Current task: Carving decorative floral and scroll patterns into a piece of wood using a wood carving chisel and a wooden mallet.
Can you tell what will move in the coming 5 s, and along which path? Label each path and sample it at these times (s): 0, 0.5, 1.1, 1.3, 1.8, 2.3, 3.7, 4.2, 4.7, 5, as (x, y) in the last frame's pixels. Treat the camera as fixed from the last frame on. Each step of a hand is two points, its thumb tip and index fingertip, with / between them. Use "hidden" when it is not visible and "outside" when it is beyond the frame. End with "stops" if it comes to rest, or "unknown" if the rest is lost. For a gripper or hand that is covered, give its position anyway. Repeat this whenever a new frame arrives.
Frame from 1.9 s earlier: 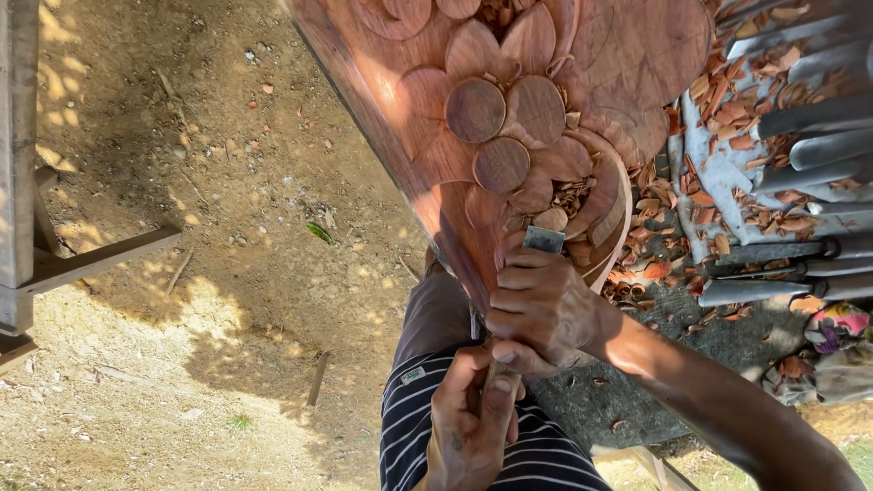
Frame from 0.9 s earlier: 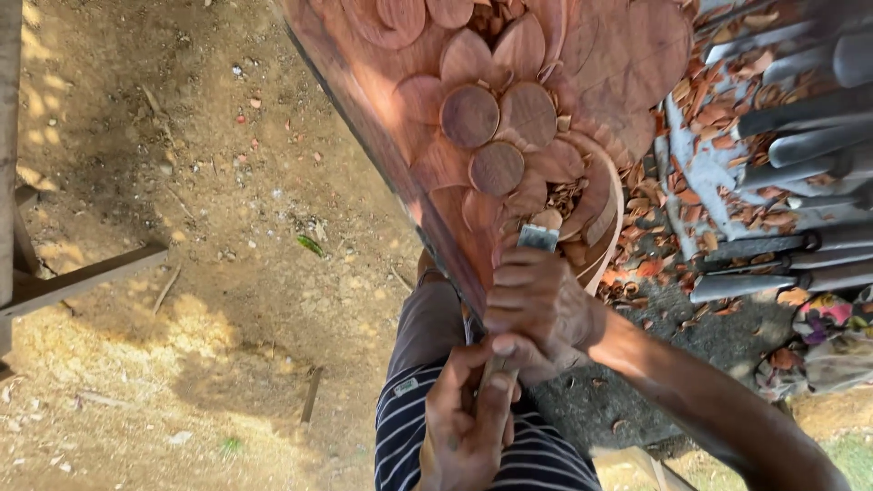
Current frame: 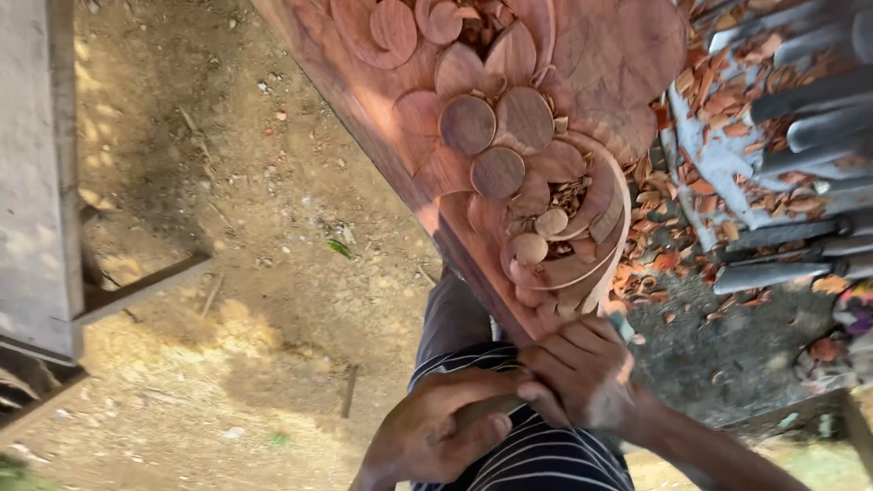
wide chisel with light wooden handle: (537, 383) (600, 436) (558, 432) (486, 346) (484, 308) (494, 302) (498, 295) (426, 420) (513, 249) (817, 138)
left hand: (498, 409)/(513, 386) (562, 292)/(550, 235) (535, 489)/(539, 425) (469, 400)/(467, 346) (464, 360)/(465, 334) (473, 349)/(472, 325) (464, 344)/(472, 316) outside/(409, 408) (653, 360)/(606, 313) outside/(850, 79)
right hand: (517, 382)/(531, 360) (615, 409)/(596, 422) (532, 416)/(543, 409) (467, 364)/(495, 344) (459, 300)/(481, 303) (474, 286)/(494, 298) (476, 291)/(491, 300) (464, 438)/(455, 421) (431, 323)/(388, 338) (573, 327)/(535, 292)

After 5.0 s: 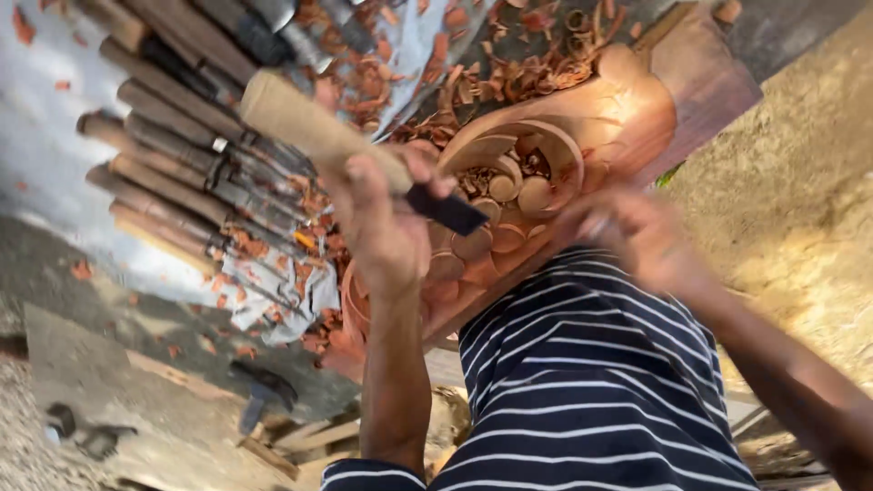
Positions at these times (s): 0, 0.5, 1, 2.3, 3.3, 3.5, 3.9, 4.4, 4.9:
wide chisel with light wooden handle: (366, 158) (455, 83) (442, 97) (536, 60) (545, 57) (553, 43) (550, 56) (540, 49) (542, 37)
left hand: (358, 174)/(327, 113) (462, 96)/(368, 46) (454, 116)/(363, 78) (551, 85)/(469, 5) (558, 81)/outside (551, 84)/(505, 1) (560, 96)/(493, 18) (548, 83)/(466, 2) (542, 92)/(470, 12)
right hand: (582, 229)/(564, 233) (473, 43)/(420, 17) (446, 71)/(446, 115) (538, 27)/outside (552, 41)/outside (562, 34)/(535, 4) (568, 60)/(534, 11) (552, 38)/outside (563, 29)/outside

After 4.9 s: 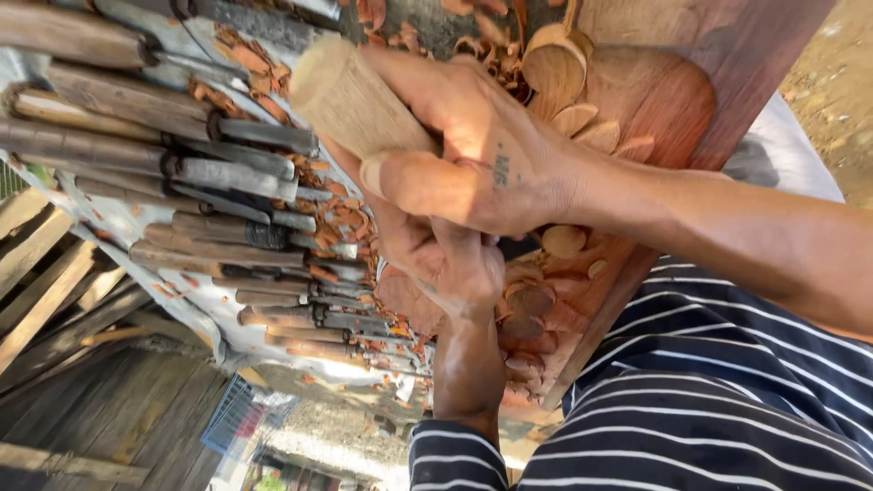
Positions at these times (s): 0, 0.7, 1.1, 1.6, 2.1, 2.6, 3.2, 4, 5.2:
wide chisel with light wooden handle: (409, 153) (435, 157) (333, 281) (393, 475) (597, 348) outside (718, 295) (667, 216) (652, 217)
left hand: (451, 201)/(352, 149) (484, 193)/(397, 141) (332, 336)/(283, 243) outside/(378, 436) (536, 478)/(483, 409) (733, 309)/(679, 264) outside/(779, 267) (769, 218)/(712, 194) (736, 240)/(701, 196)
right hand: (387, 182)/(354, 130) (430, 201)/(391, 163) (472, 186)/(391, 129) (611, 398)/(587, 366) (637, 399)/(597, 343) outside (758, 386)/(709, 308) (685, 272)/(656, 221) (667, 255)/(649, 217)

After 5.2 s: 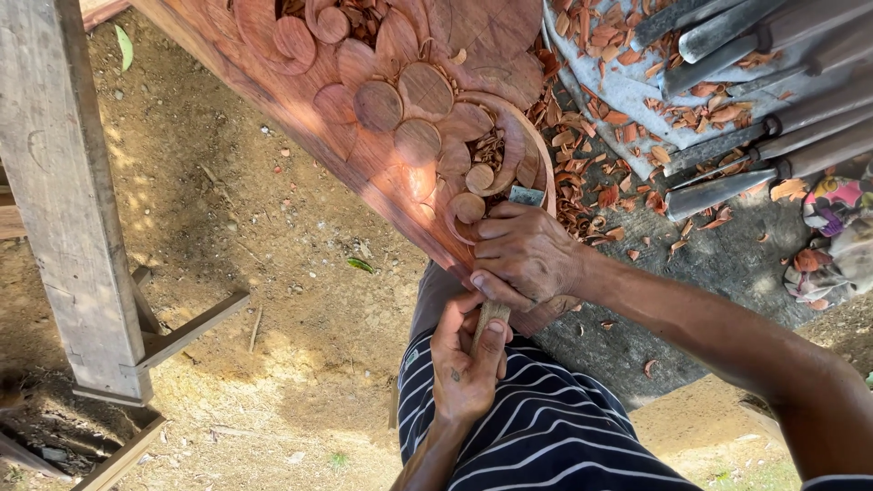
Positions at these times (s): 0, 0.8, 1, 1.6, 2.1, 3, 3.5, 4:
wide chisel with light wooden handle: (502, 280) (500, 264) (500, 275) (503, 273) (502, 249) (498, 260) (502, 232) (484, 276)
left hand: (498, 320)/(495, 295) (492, 322)/(490, 295) (494, 324)/(492, 302) (500, 316)/(502, 303) (497, 303)/(492, 277) (484, 304)/(489, 279) (499, 282)/(494, 256) (471, 313)/(475, 293)
right hand: (475, 279)/(496, 274) (475, 268)/(484, 268) (475, 274)/(497, 273) (478, 269)/(498, 269) (479, 245)/(488, 244) (472, 246)/(492, 254) (477, 225)/(473, 226) (461, 292)/(487, 268)

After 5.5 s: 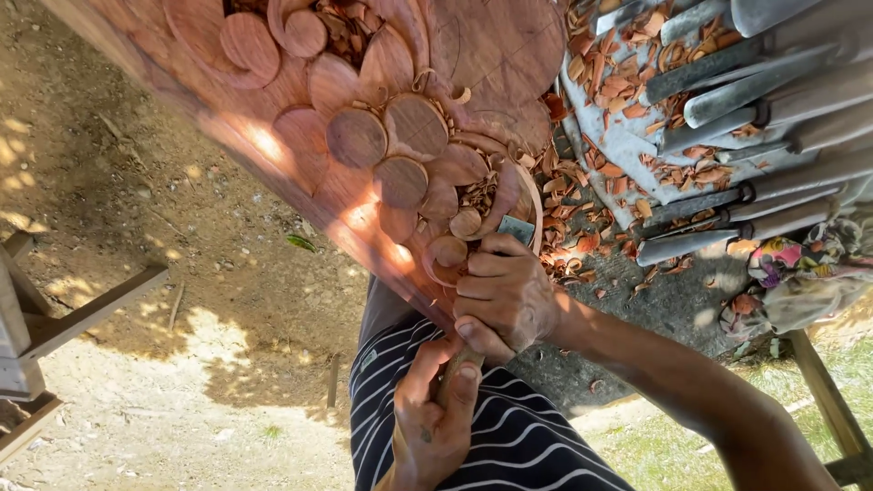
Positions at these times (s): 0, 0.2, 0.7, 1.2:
wide chisel with light wooden handle: (480, 321) (485, 315) (484, 325) (491, 303)
left hand: (469, 368)/(473, 355) (473, 363)/(477, 344) (475, 367)/(475, 349) (479, 353)/(483, 330)

